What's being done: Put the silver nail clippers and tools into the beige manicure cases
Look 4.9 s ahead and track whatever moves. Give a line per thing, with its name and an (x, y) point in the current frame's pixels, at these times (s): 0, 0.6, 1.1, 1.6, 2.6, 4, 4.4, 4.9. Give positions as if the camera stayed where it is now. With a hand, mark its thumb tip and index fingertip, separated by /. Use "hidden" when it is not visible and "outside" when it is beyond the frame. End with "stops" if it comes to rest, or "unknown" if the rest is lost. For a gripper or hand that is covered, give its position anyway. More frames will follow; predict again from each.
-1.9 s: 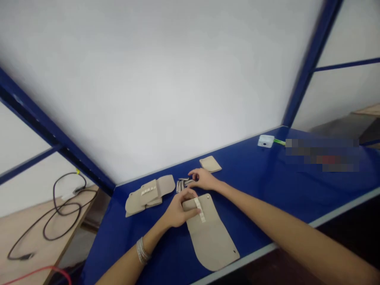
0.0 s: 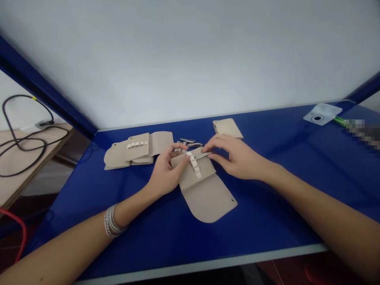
large silver nail clipper: (203, 155) (203, 163) (202, 162) (202, 163) (199, 164) (196, 164) stops
left hand: (193, 156)/(188, 151) (199, 166)/(191, 151) (195, 160)/(188, 148) (195, 162)/(190, 151) (193, 162)/(189, 152) (194, 163)/(190, 151) (195, 163)/(191, 150) (190, 160)/(191, 150)
right hand: (211, 154)/(205, 153) (203, 163)/(200, 160) (207, 161)/(205, 162) (206, 162)/(203, 163) (204, 163)/(198, 163) (202, 163)/(195, 161) stops

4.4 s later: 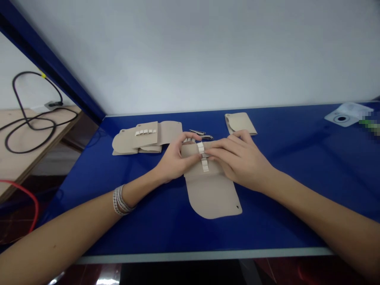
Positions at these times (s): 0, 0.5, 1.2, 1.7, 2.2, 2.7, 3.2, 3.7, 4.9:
open beige manicure case: (210, 182) (210, 182) (208, 182) (208, 183) (207, 183) (204, 186) (199, 195) (201, 221) (214, 222)
large silver nail clipper: (206, 157) (205, 156) (209, 157) (208, 157) (207, 157) (203, 159) (205, 168) (215, 189) (220, 188)
left hand: (207, 155)/(202, 141) (201, 151)/(202, 140) (201, 152)/(201, 141) (202, 153)/(202, 142) (202, 151)/(201, 143) (204, 150)/(202, 146) (207, 160)/(206, 152) (212, 185)/(221, 177) (218, 183)/(223, 173)
right hand: (215, 155)/(204, 155) (214, 156)/(204, 154) (216, 158)/(212, 153) (214, 159)/(210, 155) (214, 159)/(211, 154) (209, 160)/(204, 159) (231, 132)/(229, 128) (217, 150)/(215, 150) (215, 144)/(207, 134)

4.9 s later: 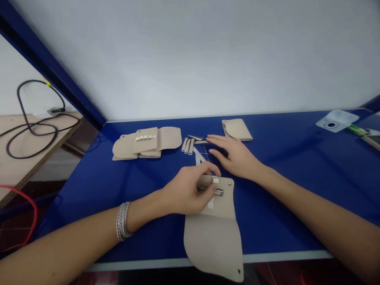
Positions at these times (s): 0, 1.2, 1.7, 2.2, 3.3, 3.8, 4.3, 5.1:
open beige manicure case: (213, 226) (209, 189) (210, 188) (208, 189) (210, 192) (210, 192) (210, 195) (210, 218)
large silver nail clipper: (218, 192) (204, 165) (204, 163) (203, 165) (204, 167) (203, 166) (205, 168) (210, 187)
silver nail clipper: (202, 142) (208, 151) (207, 156) (205, 156) (203, 160) (206, 158) (205, 163) (210, 182)
left hand: (216, 188)/(220, 178) (200, 159)/(200, 151) (200, 156)/(199, 149) (201, 155)/(199, 149) (201, 155)/(200, 149) (200, 154)/(200, 150) (201, 157)/(201, 151) (207, 178)/(212, 176)
right hand: (212, 150)/(205, 140) (218, 149)/(214, 150) (215, 155)/(210, 155) (215, 154)/(209, 154) (211, 157)/(205, 158) (210, 159)/(204, 155) (209, 160)/(204, 159) (209, 150)/(201, 141)

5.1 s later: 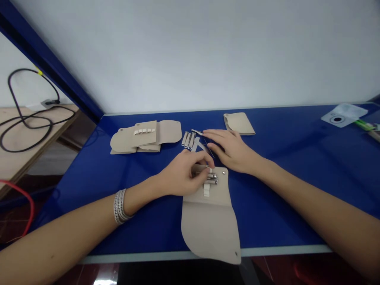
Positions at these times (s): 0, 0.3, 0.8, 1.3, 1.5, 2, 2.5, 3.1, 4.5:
open beige manicure case: (210, 213) (210, 213) (211, 207) (213, 185) (214, 185) (212, 189) (212, 193) (209, 193) (208, 194)
large silver nail clipper: (210, 181) (211, 182) (209, 177) (203, 161) (204, 162) (204, 163) (206, 165) stops
silver nail clipper: (211, 177) (211, 177) (209, 172) (202, 157) (202, 158) (204, 158) (205, 161) stops
small silver nail clipper: (198, 132) (202, 134) (210, 136) (209, 143) (207, 148) (207, 150) (209, 152) (207, 152) (206, 154)
left hand: (208, 172)/(212, 170) (207, 171)/(213, 169) (205, 167)/(210, 163) (197, 154)/(198, 145) (198, 154)/(199, 144) (200, 154)/(200, 145) (203, 155)/(202, 146) (202, 156)/(202, 145) (202, 151)/(203, 145)
right hand: (210, 144)/(202, 135) (210, 142)/(204, 134) (215, 139)/(213, 137) (219, 139)/(212, 140) (215, 145)/(208, 145) (211, 151)/(206, 148) (213, 151)/(207, 151) (212, 151)/(208, 151) (214, 155)/(206, 153)

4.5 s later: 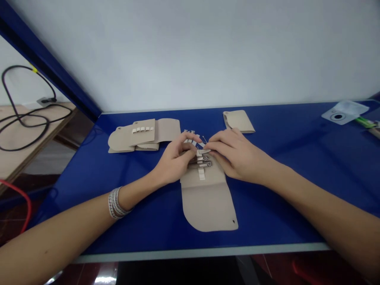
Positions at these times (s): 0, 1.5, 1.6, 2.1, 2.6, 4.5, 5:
open beige manicure case: (207, 192) (205, 201) (204, 200) (204, 198) (204, 199) (206, 202) (207, 202)
large silver nail clipper: (204, 165) (197, 173) (197, 172) (196, 171) (197, 171) (202, 172) (203, 171)
silver nail clipper: (203, 161) (196, 168) (196, 168) (196, 167) (196, 166) hidden hidden
small silver nail clipper: (205, 152) (202, 161) (202, 161) (200, 161) (200, 160) (194, 162) (195, 162)
left hand: (201, 149)/(202, 143) (205, 158)/(203, 146) (205, 157)/(203, 146) (201, 156)/(200, 146) (203, 157)/(201, 147) (206, 171)/(209, 150) (207, 172)/(209, 150)
right hand: (214, 153)/(205, 151) (213, 159)/(201, 160) (213, 158)/(202, 160) (207, 158)/(200, 161) (209, 156)/(202, 155) unknown

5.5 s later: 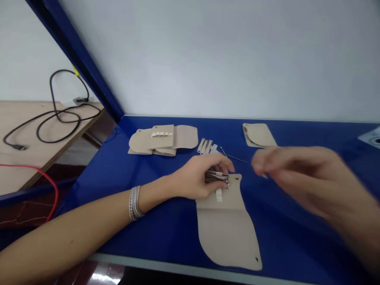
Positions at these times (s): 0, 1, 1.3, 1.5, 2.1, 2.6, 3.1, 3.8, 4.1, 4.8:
open beige manicure case: (226, 219) (251, 251) (246, 253) (242, 253) (254, 206) (243, 181) (242, 180) (242, 182) (243, 184) (245, 194)
large silver nail clipper: (223, 186) (238, 212) (239, 215) (238, 217) (230, 190) (224, 176) (223, 175) (223, 177) (224, 179) (223, 184)
silver nail clipper: (221, 180) (235, 207) (236, 210) (236, 211) (225, 183) (219, 171) (218, 169) (218, 171) (219, 172) (219, 176)
small silver nail clipper: (217, 176) (227, 199) (227, 200) (227, 201) (221, 178) (214, 168) (213, 167) (213, 167) (215, 168) (215, 170)
flat silver nail file: (221, 156) (218, 154) (219, 156) (222, 157) (243, 135) (248, 143) (237, 156) (230, 169) (229, 175) (225, 187)
left hand: (227, 187)/(233, 174) (245, 229)/(244, 199) (242, 231)/(247, 208) (241, 234)/(249, 211) (243, 193)/(233, 171) (237, 178)/(223, 157) (237, 177)/(223, 155) (235, 174)/(225, 157) (236, 174)/(227, 159) (236, 178)/(231, 163)
right hand: (254, 163)/(248, 162) (224, 160)/(226, 158) (232, 159)/(228, 158) (237, 163)/(234, 161) (245, 150)/(241, 148) (245, 157)/(249, 127) (240, 156)/(237, 142) (235, 164)/(232, 154) (238, 163)/(235, 159) (241, 176)/(238, 174)

